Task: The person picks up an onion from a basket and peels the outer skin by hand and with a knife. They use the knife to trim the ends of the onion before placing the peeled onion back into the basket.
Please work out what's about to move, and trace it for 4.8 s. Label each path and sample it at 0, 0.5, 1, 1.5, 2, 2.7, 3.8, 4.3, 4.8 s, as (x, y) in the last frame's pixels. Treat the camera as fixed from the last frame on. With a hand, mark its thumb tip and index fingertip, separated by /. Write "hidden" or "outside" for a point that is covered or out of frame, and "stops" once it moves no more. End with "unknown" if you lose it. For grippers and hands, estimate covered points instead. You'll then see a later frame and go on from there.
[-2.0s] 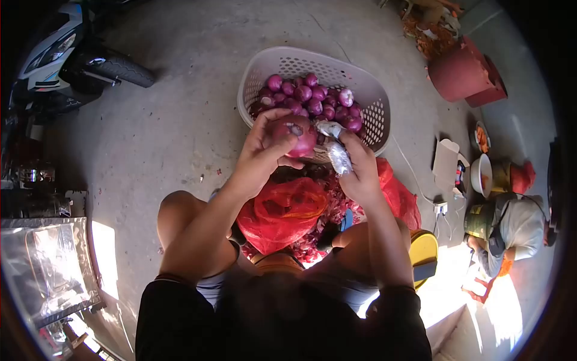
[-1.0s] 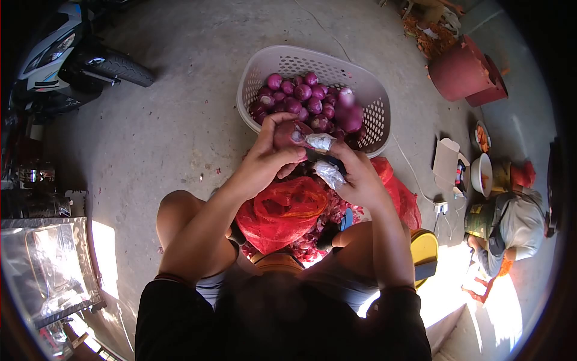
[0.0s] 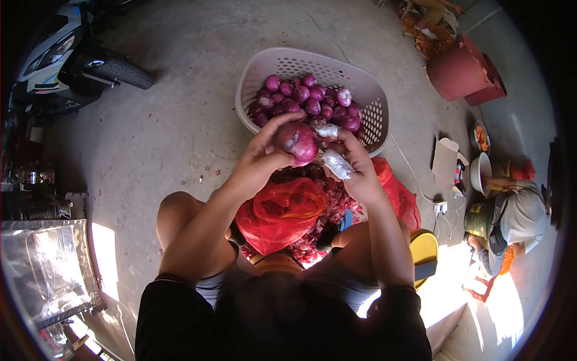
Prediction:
large red onion: (296, 143) (293, 133) (295, 138) (295, 143) (292, 142) (289, 136) (295, 132) stops
blue-handled knife: (328, 147) (330, 154) (329, 160) (330, 163) (329, 161) (323, 152) (330, 147) (353, 140) (333, 150)
left hand: (297, 161)/(302, 115) (305, 156)/(292, 103) (311, 164)/(299, 108) (312, 172)/(305, 117) (308, 170)/(301, 117) (306, 158)/(295, 113) (303, 156)/(290, 106) (296, 157)/(290, 104) (303, 159)/(294, 107)
right hand: (324, 160)/(321, 131) (322, 167)/(327, 137) (327, 178)/(324, 147) (327, 179)/(326, 149) (324, 176)/(322, 148) (311, 159)/(317, 139) (319, 160)/(324, 135) (339, 151)/(345, 124) (321, 158)/(325, 135)

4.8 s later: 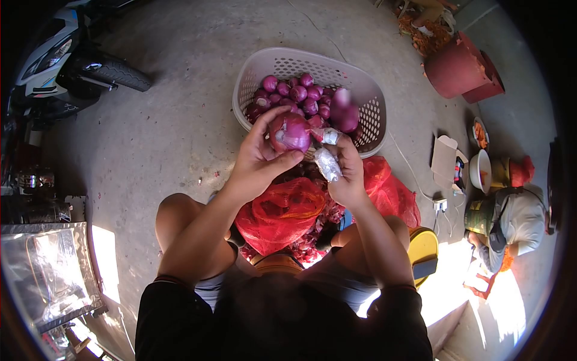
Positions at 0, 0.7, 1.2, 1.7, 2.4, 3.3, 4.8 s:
blue-handled knife: (328, 148) (323, 152) (323, 156) (320, 158) (320, 154) (328, 144) (325, 152)
left hand: (298, 157)/(289, 106) (296, 160)/(289, 108) (292, 163)/(287, 110) (295, 162)/(296, 116) (298, 163)/(289, 113) (302, 167)/(293, 115) (274, 138)/(278, 119)
right hand: (316, 157)/(321, 133) (312, 165)/(317, 136) (312, 165)/(321, 133) (308, 165)/(317, 137) (312, 165)/(320, 133) (317, 158)/(324, 131) (315, 165)/(320, 138)

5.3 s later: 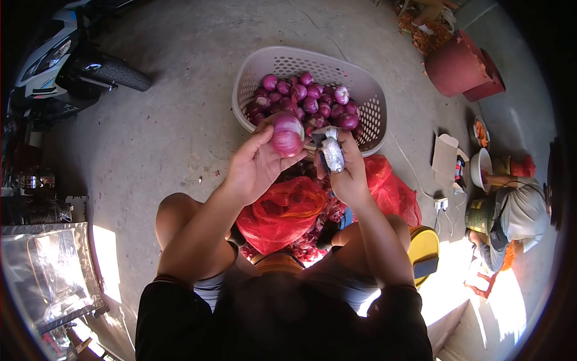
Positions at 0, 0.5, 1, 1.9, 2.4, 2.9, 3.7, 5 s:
large red onion: (286, 135) (294, 142) (299, 144) (297, 143) (298, 145) (292, 142) (273, 129) (280, 126)
blue-handled knife: (322, 147) (323, 147) (320, 150) (327, 150) (324, 150) (304, 172) (304, 165) (311, 150)
left hand: (267, 126)/(286, 114) (274, 135)/(293, 119) (281, 138)/(299, 118) (288, 145)/(293, 118) (291, 148)/(295, 119) (283, 146)/(283, 116) (261, 119)/(274, 109) (249, 118)/(286, 122)
right hand: (324, 159)/(320, 139) (307, 160)/(320, 139) (305, 162)/(316, 154) (308, 161)/(321, 149) (311, 164)/(317, 154) (295, 184)/(313, 177) (314, 177)/(307, 157) (309, 171)/(316, 156)

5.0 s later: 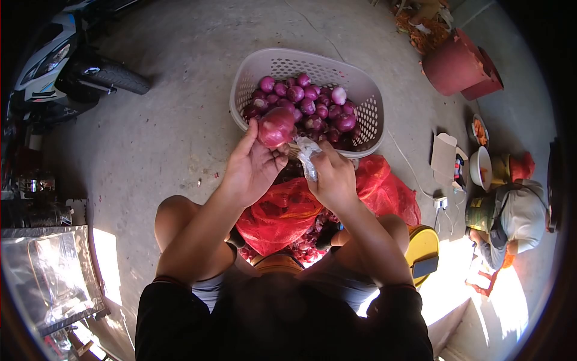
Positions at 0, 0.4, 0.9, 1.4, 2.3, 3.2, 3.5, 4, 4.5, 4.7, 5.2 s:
large red onion: (276, 127) (272, 122) (270, 121) (284, 130) (282, 132) (283, 132) (285, 133) (283, 130) (284, 134) (290, 136) (290, 136)
blue-handled knife: (307, 151) (312, 149) (377, 187) (368, 190) (318, 158) (320, 157) (322, 152) (341, 141) (319, 151) (325, 139) (336, 138)
left hand: (245, 120)/(282, 123) (244, 115)/(264, 106) (274, 134)/(258, 100) (271, 132)/(276, 113) (290, 144)/(275, 116) (291, 144)/(275, 118) (289, 146)/(277, 121) (286, 143)/(270, 116) (293, 151)/(274, 119) (293, 151)/(275, 119) (289, 149)/(279, 116)
right hand: (305, 172)/(311, 156) (310, 166)/(314, 147) (317, 192)/(315, 172) (305, 171)/(318, 142) (310, 169)/(314, 140) (308, 164)/(312, 141) (310, 161)/(314, 139) (317, 157)/(333, 123) (307, 162)/(312, 139) (317, 147)/(324, 128) (315, 158)/(328, 126)

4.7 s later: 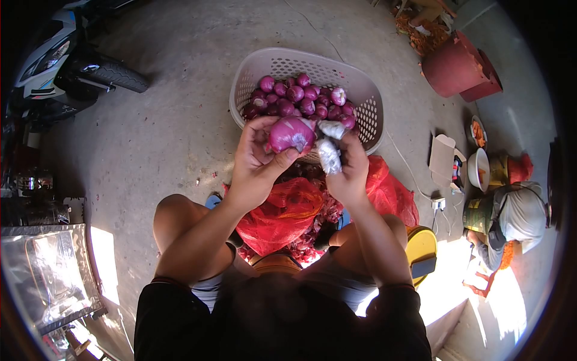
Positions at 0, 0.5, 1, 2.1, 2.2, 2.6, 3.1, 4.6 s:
large red onion: (291, 136) (291, 136) (295, 151) (276, 136) (274, 134) (279, 134) (275, 140) (287, 160)
blue-handled knife: (326, 139) (337, 139) (338, 134) (343, 153) (343, 157) (331, 160) (331, 161) (322, 176)
left hand: (294, 152)/(277, 119) (290, 149)/(281, 116) (299, 161)/(294, 124) (260, 128)/(277, 116) (257, 126)/(273, 118) (250, 120)/(278, 122) (250, 120)/(277, 126) (264, 142)/(301, 152)
right hand: (318, 148)/(325, 128) (317, 158)/(329, 127) (331, 142)/(336, 123) (329, 160)/(336, 130) (330, 164)/(340, 131) (329, 170)/(323, 147) (327, 173)/(327, 139) (317, 193)/(313, 166)

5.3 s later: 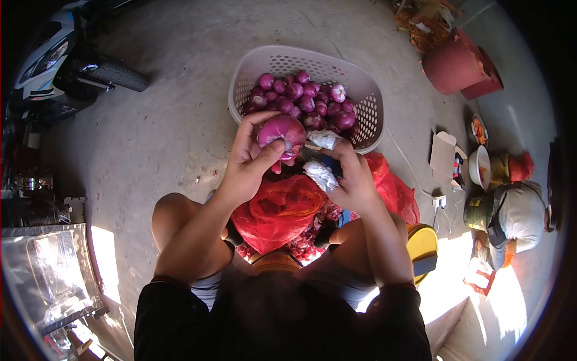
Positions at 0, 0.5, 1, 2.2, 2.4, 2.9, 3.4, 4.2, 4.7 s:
blue-handled knife: (325, 161) (320, 163) (316, 158) (316, 157) (339, 141) (316, 158) (347, 134) (322, 155) (320, 157)
left hand: (281, 141)/(276, 115) (288, 147)/(280, 117) (282, 144)/(280, 121) (292, 150)/(278, 115) (290, 151)/(277, 117) (295, 155)/(279, 117) (292, 153)/(276, 117) stops
right hand: (313, 175)/(322, 142) (312, 177)/(316, 144) (305, 171)/(309, 146) (303, 165)/(309, 142) (322, 141)/(334, 120) (302, 171)/(315, 140) (333, 135)/(342, 115) (308, 168)/(315, 141) (307, 170)/(317, 143)

